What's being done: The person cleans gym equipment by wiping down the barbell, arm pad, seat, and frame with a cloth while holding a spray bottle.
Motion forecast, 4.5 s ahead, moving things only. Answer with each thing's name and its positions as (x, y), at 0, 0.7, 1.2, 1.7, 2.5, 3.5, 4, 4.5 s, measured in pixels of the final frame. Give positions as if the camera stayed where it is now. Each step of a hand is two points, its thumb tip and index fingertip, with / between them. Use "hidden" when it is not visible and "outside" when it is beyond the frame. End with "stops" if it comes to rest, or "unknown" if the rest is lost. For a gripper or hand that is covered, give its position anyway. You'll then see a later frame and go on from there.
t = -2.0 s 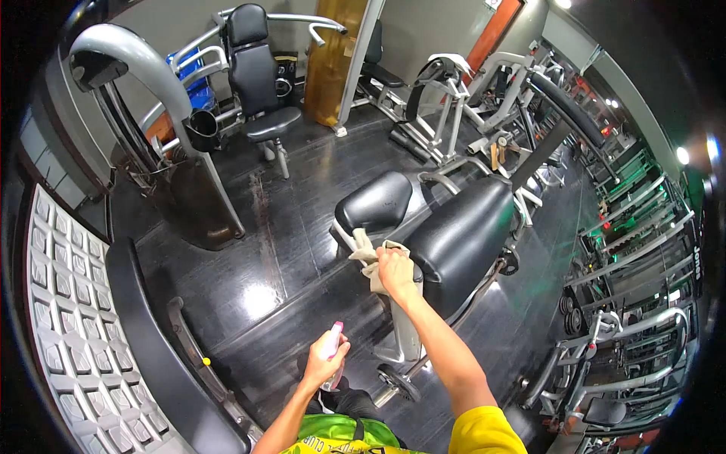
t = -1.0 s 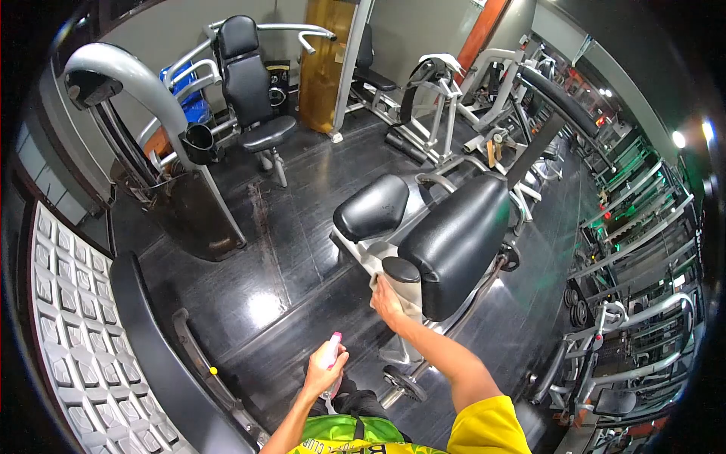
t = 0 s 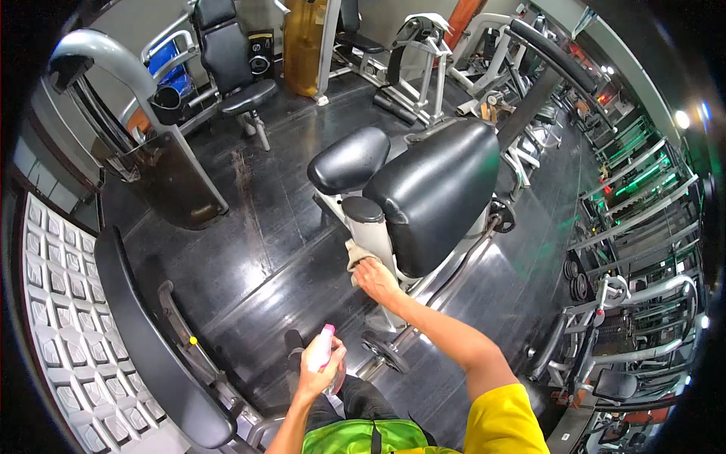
beige cleaning cloth: (358, 259) (346, 230) (384, 305) (346, 225) (333, 228) (355, 286) (369, 230) (389, 280)
spray bottle with pink nozzle: (324, 352) (329, 376) (321, 378) (318, 372) (308, 368) (306, 375) (312, 369) (315, 362)
left hand: (343, 350)/(339, 346) (346, 373)/(343, 369) (338, 377)/(335, 373) (333, 369)/(329, 366) (323, 365)/(319, 361) (319, 373)/(316, 369) (326, 368)/(323, 364) (329, 360)/(326, 357)
right hand: (362, 278)/(362, 272) (369, 250)/(359, 240) (392, 304)/(382, 298) (357, 258)/(351, 249) (343, 234)/(338, 226) (373, 281)/(375, 277) (383, 230)/(387, 211) (402, 295)/(396, 272)

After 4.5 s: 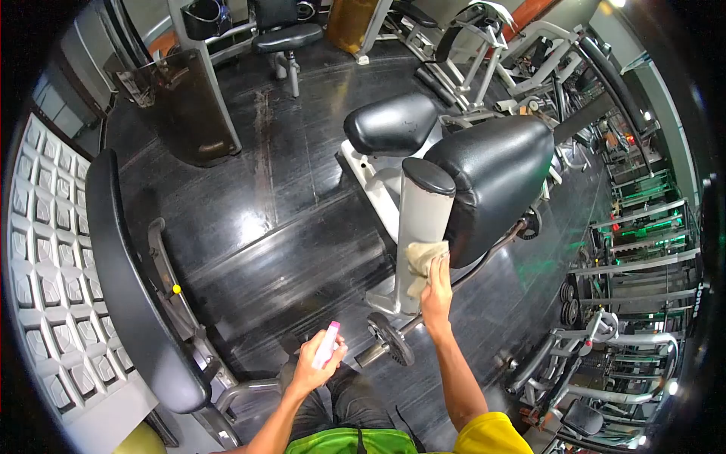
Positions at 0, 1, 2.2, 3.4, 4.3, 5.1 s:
beige cleaning cloth: (424, 263) (402, 302) (385, 296) (409, 275) (412, 303) (418, 364)
spray bottle with pink nozzle: (327, 347) (312, 350) (285, 364) (353, 369) (372, 392) (339, 440)
left hand: (345, 348)/(341, 343) (332, 350)/(328, 345) (303, 361)/(299, 357) (371, 371)/(367, 365) (396, 393)/(392, 386) (364, 434)/(358, 432)
right hand: (434, 284)/(435, 256) (397, 315)/(392, 308) (385, 298)/(386, 297) (417, 292)/(409, 280) (419, 314)/(416, 305) (434, 366)/(427, 350)

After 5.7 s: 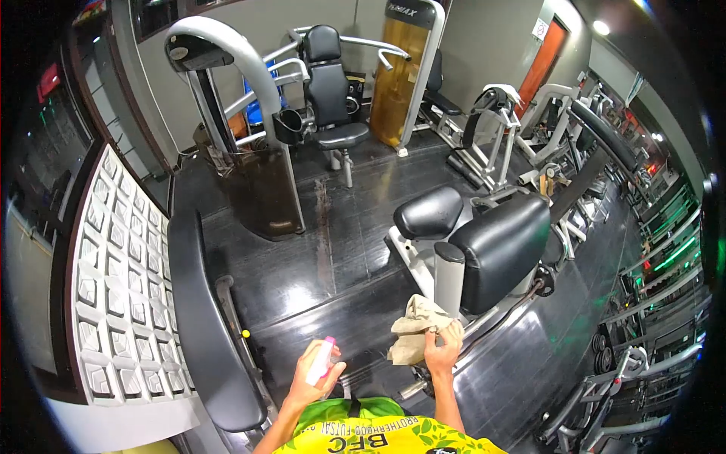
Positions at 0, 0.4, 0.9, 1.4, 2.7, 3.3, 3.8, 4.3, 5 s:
beige cleaning cloth: (416, 330) (400, 306) (408, 211) (416, 168) (456, 204) (439, 182) (454, 165) (447, 144) (474, 165)
spray bottle with pink nozzle: (321, 363) (307, 313) (339, 213) (358, 141) (449, 132) (491, 145) (500, 155) (514, 156) (522, 175)
left hand: (342, 364)/(338, 353) (324, 317)/(326, 299) (351, 222)/(357, 199) (372, 149)/(372, 140) (451, 138)/(454, 139) (489, 149)/(491, 150) (498, 159)/(500, 161) (514, 159)/(515, 163) (517, 172)/(518, 174)
right hand: (430, 330)/(432, 321) (412, 307)/(411, 300) (414, 217)/(418, 219) (429, 160)/(424, 158) (455, 197)/(459, 209) (443, 178)/(444, 190) (453, 164)/(456, 173) (450, 144)/(449, 153) (474, 163)/(473, 174)

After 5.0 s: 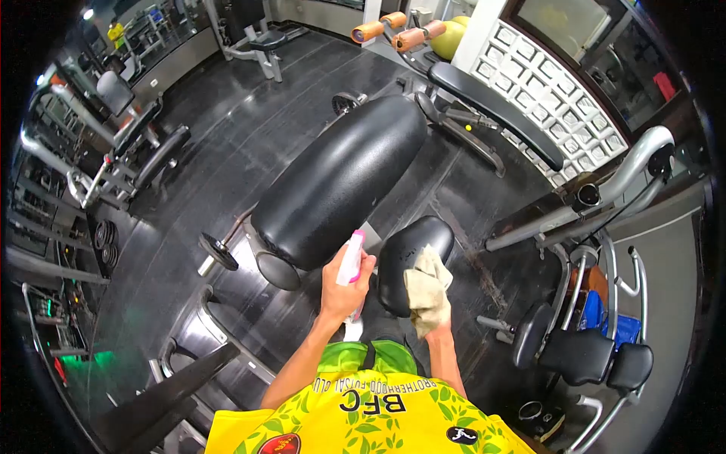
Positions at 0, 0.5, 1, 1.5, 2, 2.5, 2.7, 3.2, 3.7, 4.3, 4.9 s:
beige cleaning cloth: (428, 291) (292, 239) (365, 169) (389, 121) (335, 179) (312, 226) (393, 133) (338, 204) (391, 123) (421, 159) (411, 165)
spray bottle with pink nozzle: (352, 267) (273, 297) (278, 294) (279, 298) (277, 304) (293, 300) (294, 293) (299, 278) (302, 282) (253, 311) (244, 323)
left hand: (369, 258)/(364, 260) (293, 289)/(290, 288) (298, 289)/(296, 285) (299, 297)/(299, 288) (296, 301)/(297, 292) (313, 295)/(315, 288) (315, 291)/(317, 283) (324, 274)/(327, 265) (326, 279)/(327, 273) (275, 308)/(279, 304) (263, 323)/(264, 315)
right hand: (433, 286)/(424, 272) (318, 252)/(311, 240) (367, 202)/(364, 187) (394, 156)/(391, 143) (373, 187)/(362, 175) (347, 228)/(336, 219) (409, 158)/(406, 150) (365, 198)/(358, 193) (404, 150)/(405, 138) (429, 168)/(425, 163) (406, 180)/(405, 163)

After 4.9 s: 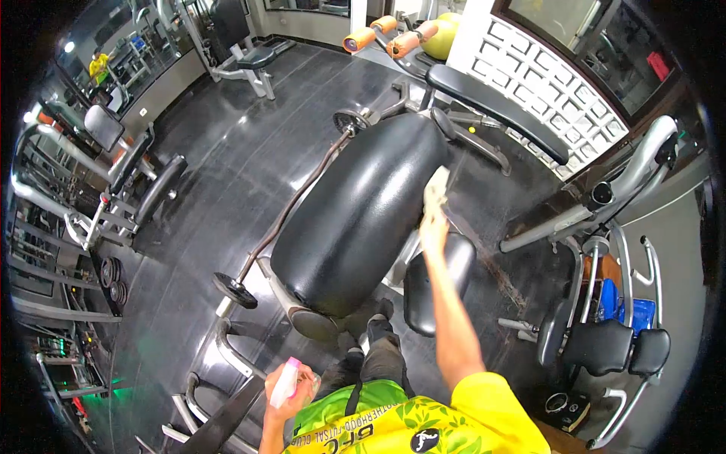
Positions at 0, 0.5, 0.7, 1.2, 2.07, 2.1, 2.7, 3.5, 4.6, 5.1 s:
beige cleaning cloth: (436, 191) (352, 344) (385, 279) (329, 334) (451, 364) (450, 364) (451, 369) (457, 342) (416, 321) (424, 237)
spray bottle with pink nozzle: (288, 384) (299, 385) (296, 389) (280, 394) (393, 333) (394, 331) (415, 316) (399, 329) (391, 324) (392, 319)
left hand: (307, 381)/(307, 374) (317, 383)/(321, 378) (317, 388)/(321, 383) (299, 390)/(301, 385) (409, 333)/(407, 328) (411, 332)/(408, 328) (427, 315)/(425, 314) (411, 336)/(410, 331) (404, 328)/(403, 323) (402, 320)/(404, 314)
right hand: (432, 207)/(429, 188) (370, 342)/(359, 326) (386, 309)/(377, 294) (348, 358)/(332, 349) (461, 371)/(465, 362) (461, 370)/(464, 362) (463, 375)/(462, 367) (451, 350)/(459, 342) (408, 339)/(409, 322) (426, 254)/(425, 243)

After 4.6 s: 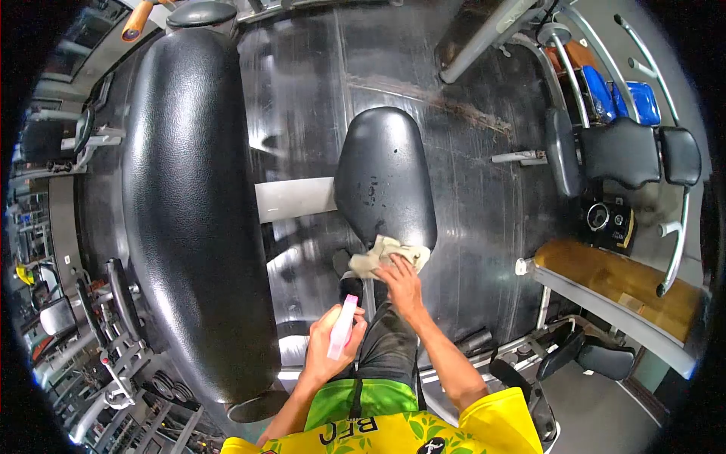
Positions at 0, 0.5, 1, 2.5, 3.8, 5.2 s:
beige cleaning cloth: (389, 257) (320, 156) (365, 229) (343, 183) (436, 173) (380, 126)
spray bottle with pink nozzle: (343, 329) (338, 325) (334, 318) (351, 316) (347, 323) (352, 296)
left hand: (363, 321)/(359, 313) (353, 315)/(350, 305) (350, 310)/(344, 300) (365, 310)/(359, 300) (361, 317)/(356, 307) (366, 290)/(360, 280)
right hand: (394, 282)/(381, 266) (339, 176)/(327, 162) (361, 266)/(360, 253) (333, 213)/(330, 203) (436, 190)/(436, 191) (397, 136)/(390, 117)

